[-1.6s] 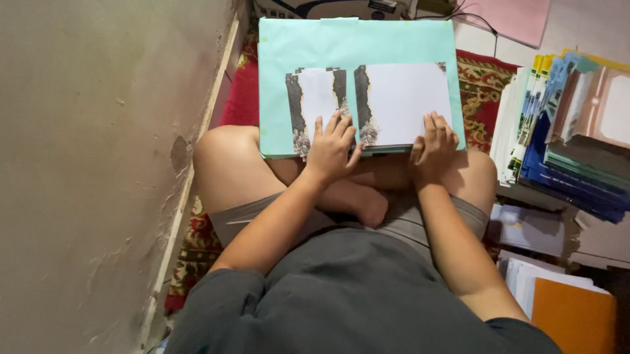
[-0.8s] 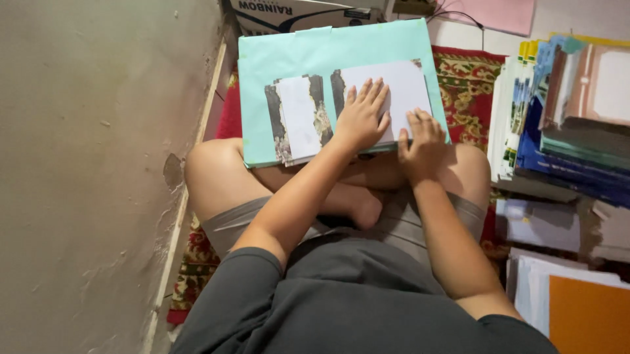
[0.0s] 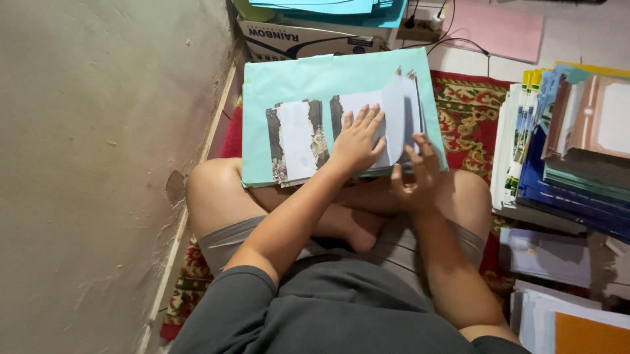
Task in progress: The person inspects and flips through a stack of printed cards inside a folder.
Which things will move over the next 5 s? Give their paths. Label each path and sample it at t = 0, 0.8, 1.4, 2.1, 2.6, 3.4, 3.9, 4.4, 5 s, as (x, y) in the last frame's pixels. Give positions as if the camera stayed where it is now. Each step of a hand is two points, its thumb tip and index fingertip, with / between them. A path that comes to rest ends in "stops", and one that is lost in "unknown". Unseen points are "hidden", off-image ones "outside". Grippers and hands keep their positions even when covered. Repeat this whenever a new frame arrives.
white card with dark floral border: (382, 126) (378, 127) (364, 127) (361, 130) stops
left hand: (385, 141)/(383, 113) (383, 121)/(385, 113) (360, 126)/(344, 90) (382, 118)/(379, 92) (373, 115)/(367, 89) (370, 117)/(362, 92) (375, 119)/(365, 93) stops
right hand: (397, 165)/(405, 147) (375, 175)/(383, 150) (388, 155)/(387, 138) (392, 162)/(388, 140) (386, 123)/(379, 106) (386, 113)/(381, 94) (383, 132)/(384, 111) (384, 142)/(386, 121) (383, 125)/(377, 101)

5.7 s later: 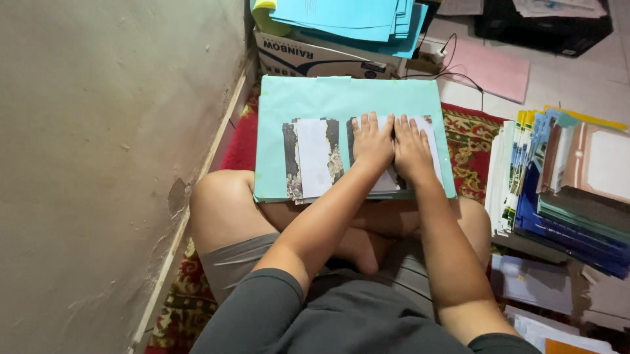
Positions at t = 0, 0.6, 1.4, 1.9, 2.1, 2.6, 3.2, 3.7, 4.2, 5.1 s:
white card with dark floral border: (376, 152) (376, 153) (377, 154) (379, 153) (377, 153) (379, 150) (378, 148) (380, 154) (324, 156) (316, 155)
white card with dark floral border: hidden hidden hidden hidden hidden hidden hidden (387, 149) (387, 149) (441, 123)
left hand: (394, 136)/(391, 116) (391, 137)/(390, 116) (387, 138)/(382, 113) (391, 137)/(382, 107) (400, 161)/(414, 139) (403, 197)/(409, 179) (394, 197)/(410, 171) (387, 194)/(407, 183) (351, 208)/(360, 181) (406, 166)/(410, 140)
right hand: (396, 140)/(396, 119) (398, 144)/(396, 123) (400, 171)/(395, 146) (400, 162)/(394, 138) (419, 159)/(408, 147) (433, 151)/(419, 146) (430, 151)/(420, 143) (426, 155)/(418, 147) (412, 157)/(407, 150) (427, 162)/(429, 151)

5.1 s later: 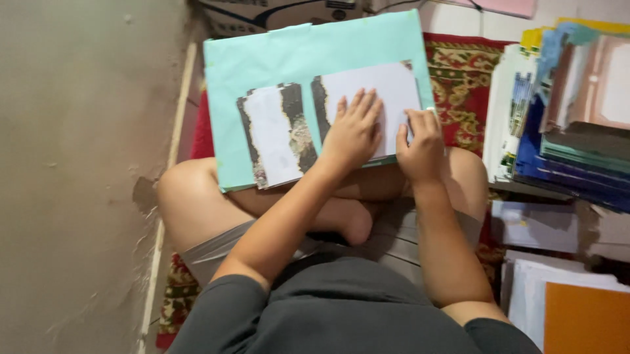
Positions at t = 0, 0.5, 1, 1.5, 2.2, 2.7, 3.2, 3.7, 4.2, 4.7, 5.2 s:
white card with dark floral border: (370, 112) (352, 129) (305, 158) (298, 152) (314, 138) (314, 134) (316, 127) (312, 127) (313, 138) (326, 132) (323, 132)
left hand: (380, 131)/(382, 100) (377, 108)/(377, 105) (379, 114)/(372, 103) (351, 110)/(329, 72) (375, 107)/(370, 77) (362, 98)/(354, 68) (361, 98)/(352, 68) (364, 99)/(354, 69) (370, 105)/(365, 70) (374, 92)/(374, 63) (367, 103)/(358, 72)
right hand: (403, 125)/(403, 112) (380, 135)/(384, 118) (376, 173)/(379, 138) (381, 142)/(365, 127) (390, 151)/(374, 125) (392, 145)/(380, 125) (392, 100)/(371, 73) (381, 109)/(367, 80) (386, 151)/(374, 115) (387, 146)/(379, 115) (379, 98)/(368, 66)

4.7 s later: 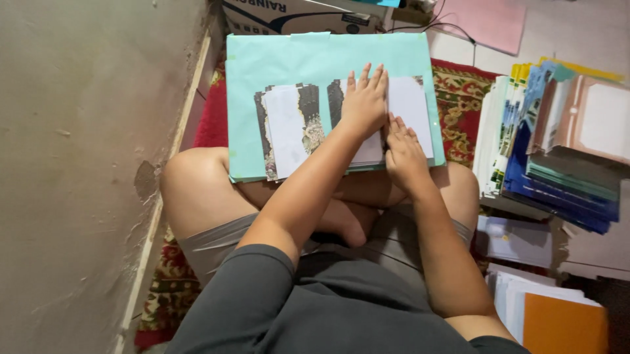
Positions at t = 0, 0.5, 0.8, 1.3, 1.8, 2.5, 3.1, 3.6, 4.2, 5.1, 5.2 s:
white card with dark floral border: (361, 120) (364, 120) (364, 121) (361, 120) (361, 120) (356, 123) (358, 121) (357, 121) (362, 121) (299, 125) (299, 128)
left hand: (384, 100)/(386, 73) (377, 108)/(371, 79) (380, 107)/(373, 78) (379, 105)/(372, 77) (389, 94)/(385, 69) (373, 98)/(364, 69) (372, 98)/(362, 74) (371, 101)/(363, 74) (394, 150)/(391, 122) (317, 162)/(341, 137) (325, 167)/(335, 139)
right hand: (391, 151)/(385, 122) (386, 107)/(378, 76) (395, 152)/(385, 117) (379, 106)/(378, 77) (392, 158)/(394, 128) (389, 129)/(379, 97) (376, 95)/(372, 68) (388, 135)/(384, 106) (402, 97)/(393, 70) (402, 98)/(396, 78) (402, 97)/(397, 77)

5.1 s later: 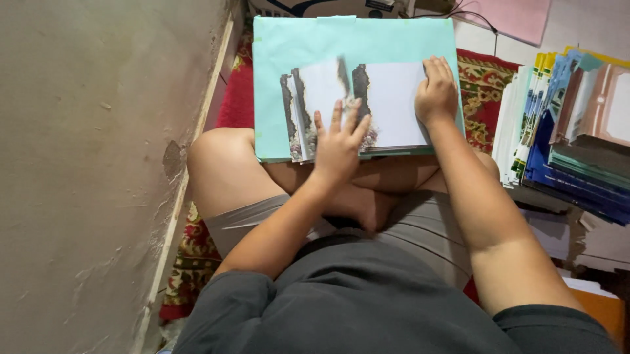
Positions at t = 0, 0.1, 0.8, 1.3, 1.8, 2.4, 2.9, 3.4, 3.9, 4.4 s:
white card with dark floral border: (396, 104) (396, 104) (396, 102) (409, 97) (407, 88) (384, 101) stops
left hand: (343, 141)/(369, 116) (351, 148)/(362, 119) (413, 121)/(414, 90) (411, 118)/(412, 86) (425, 97)/(412, 84) (406, 111)/(410, 79) (406, 91)/(404, 59) (404, 87)/(395, 57) stops
right hand: (430, 81)/(424, 61) (430, 80)/(425, 59) (429, 77)/(426, 57) (443, 111)/(460, 94) (411, 128)/(440, 95) (412, 120)/(414, 91) (412, 95)/(410, 66) (420, 131)/(411, 95) (417, 127)/(416, 95) (412, 95)/(407, 64)

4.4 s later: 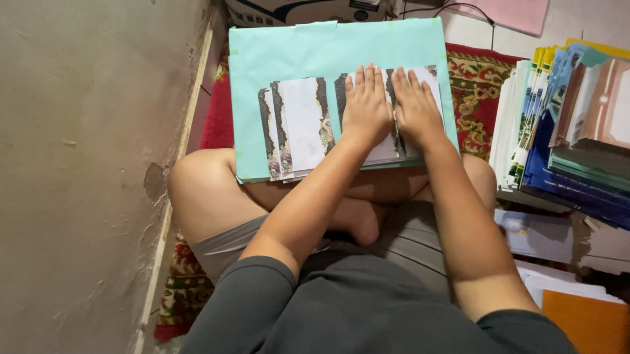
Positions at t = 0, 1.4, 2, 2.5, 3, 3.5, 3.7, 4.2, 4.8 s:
white card with dark floral border: (368, 115) (369, 115) (369, 112) (304, 123) (299, 122) stops
left hand: (387, 100)/(377, 68) (391, 139)/(390, 113) (375, 159)/(402, 141) (338, 187)/(341, 147) (396, 128)/(397, 94) (399, 123)/(397, 91) (410, 111)/(399, 95) (381, 104)/(363, 61) (397, 118)/(398, 89)
right hand: (399, 106)/(393, 74) (407, 88)/(393, 57) (424, 77)/(406, 60) (417, 80)/(403, 70) (420, 78)/(410, 83) (434, 122)/(446, 107) (412, 133)/(410, 109) (406, 145)/(398, 132) (414, 144)/(405, 116)

